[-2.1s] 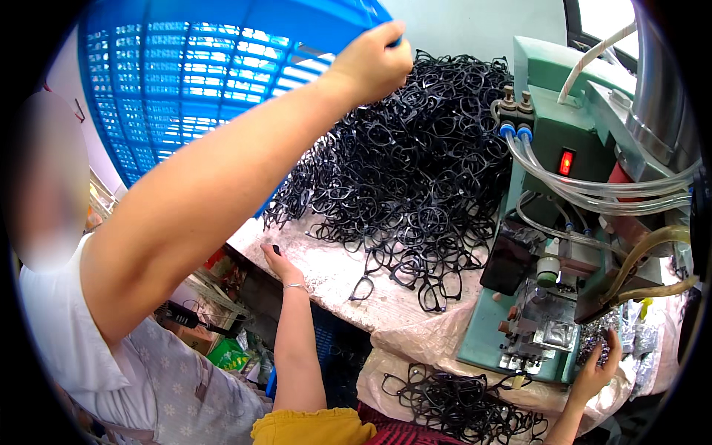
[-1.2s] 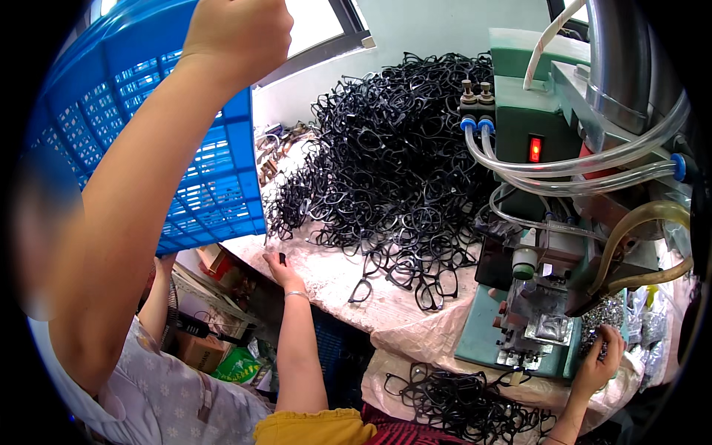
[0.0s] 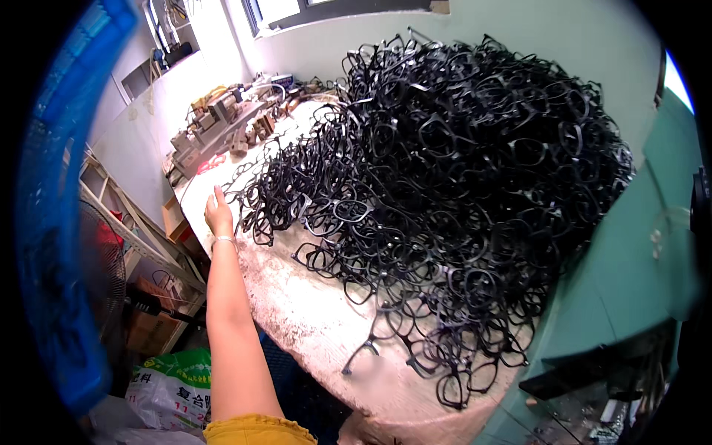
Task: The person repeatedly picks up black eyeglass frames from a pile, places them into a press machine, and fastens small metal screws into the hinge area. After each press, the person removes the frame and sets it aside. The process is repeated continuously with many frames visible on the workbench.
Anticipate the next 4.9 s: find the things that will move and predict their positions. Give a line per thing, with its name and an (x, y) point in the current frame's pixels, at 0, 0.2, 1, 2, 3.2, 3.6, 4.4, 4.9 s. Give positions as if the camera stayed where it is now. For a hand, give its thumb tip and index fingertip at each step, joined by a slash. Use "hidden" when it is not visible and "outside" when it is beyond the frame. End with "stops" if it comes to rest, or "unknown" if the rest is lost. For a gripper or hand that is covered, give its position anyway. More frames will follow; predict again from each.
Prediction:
large heap of black eyeglass frames: (451, 195) (434, 187) (477, 196) (498, 262) stops
black eyeglass frame: hidden hidden hidden hidden (344, 335) (386, 359) outside outside
left hand: (219, 186)/(215, 194) (226, 173)/(218, 182) (367, 155)/(358, 154) (282, 239)/(283, 228) (343, 369)/(358, 366) (388, 415)/(402, 403) outside outside

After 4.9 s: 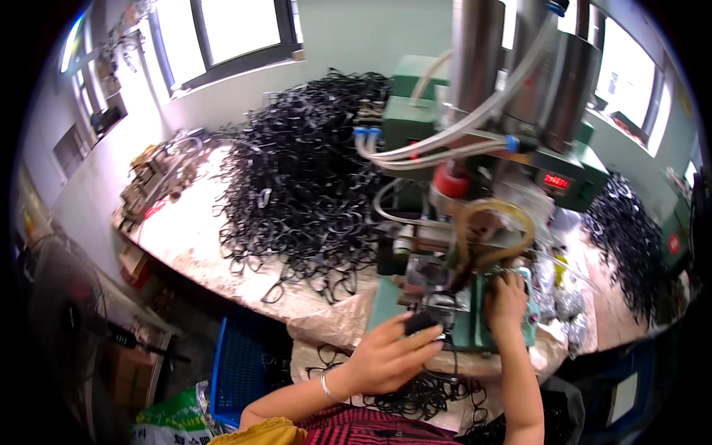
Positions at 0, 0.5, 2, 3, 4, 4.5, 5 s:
black eyeglass frame: hidden hidden hidden hidden (284, 199) (443, 329) (441, 336)
black eyeglass frame: hidden hidden hidden hidden hidden (403, 391) (385, 363)
left hand: (417, 359)/(432, 349) (349, 261)/(345, 254) (428, 349)/(447, 339) (325, 255)/(316, 251) (271, 187)/(283, 187) (444, 322)/(450, 341) (414, 318)/(446, 337)
right hand: (492, 292)/(495, 288) (506, 296)/(507, 293) (496, 312)/(503, 302) (498, 292)/(500, 287) (453, 289)/(470, 266) (498, 308)/(506, 298) (508, 304)/(511, 301)

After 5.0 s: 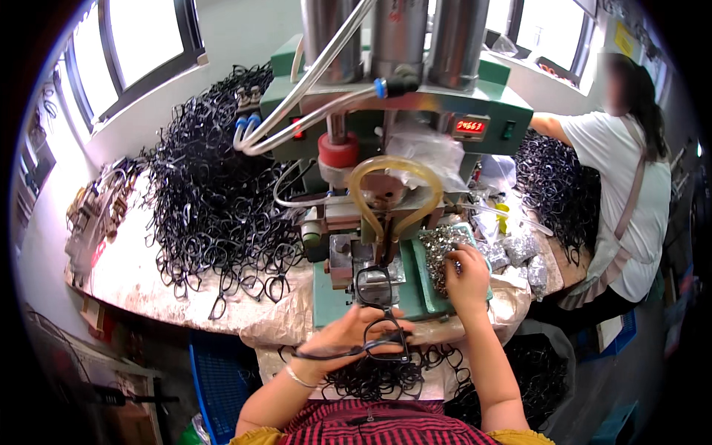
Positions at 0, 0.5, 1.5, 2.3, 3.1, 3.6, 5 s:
black eyeglass frame: (339, 352) (356, 336) (372, 338) (363, 319) (382, 318) (382, 318) hidden
left hand: (349, 300)/(390, 312) (367, 347)/(351, 311) (372, 336)/(375, 325) (364, 325)/(379, 312) (271, 317)/(266, 306) (225, 301)/(217, 288) (377, 327)/(387, 318)
right hand: (450, 262)/(452, 258) (437, 253)/(437, 246) (388, 259)/(407, 226) (422, 266)/(423, 243) (478, 256)/(472, 250) (466, 276)/(468, 270) (445, 266)/(449, 259)

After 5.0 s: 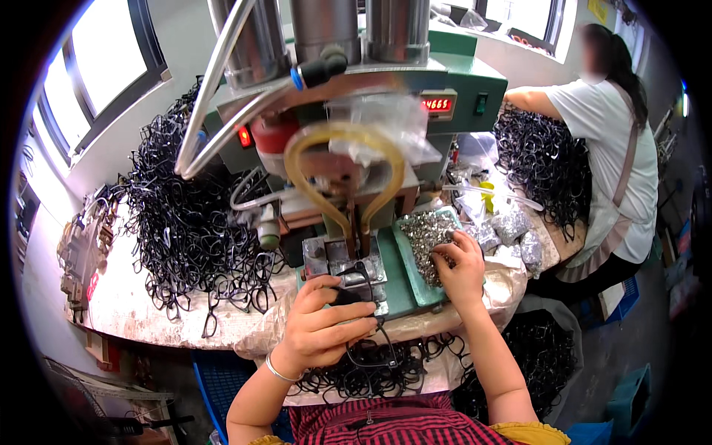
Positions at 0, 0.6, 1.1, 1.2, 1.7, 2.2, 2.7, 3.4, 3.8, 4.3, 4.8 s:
black eyeglass frame: hidden hidden hidden (259, 284) (245, 286) (316, 332) (366, 316) (361, 317) (361, 317) (361, 317) hidden
left hand: (365, 331)/(373, 321) (228, 324)/(223, 318) (259, 268)/(255, 271) (262, 270)/(257, 273) (234, 283)/(233, 283) (337, 318)/(337, 315) (369, 330)/(374, 320) (235, 284)/(229, 290) (236, 278)/(234, 282) (229, 273)/(230, 272) (243, 309)/(237, 294)
right hand: (435, 255)/(438, 247) (458, 249)/(458, 246) (461, 269)/(463, 263) (465, 276)/(466, 271) (373, 262)/(387, 233) (397, 275)/(396, 251) (452, 228)/(454, 218) (451, 244)/(452, 242) (433, 236)/(435, 229) (390, 240)/(384, 231) (421, 242)/(426, 234)

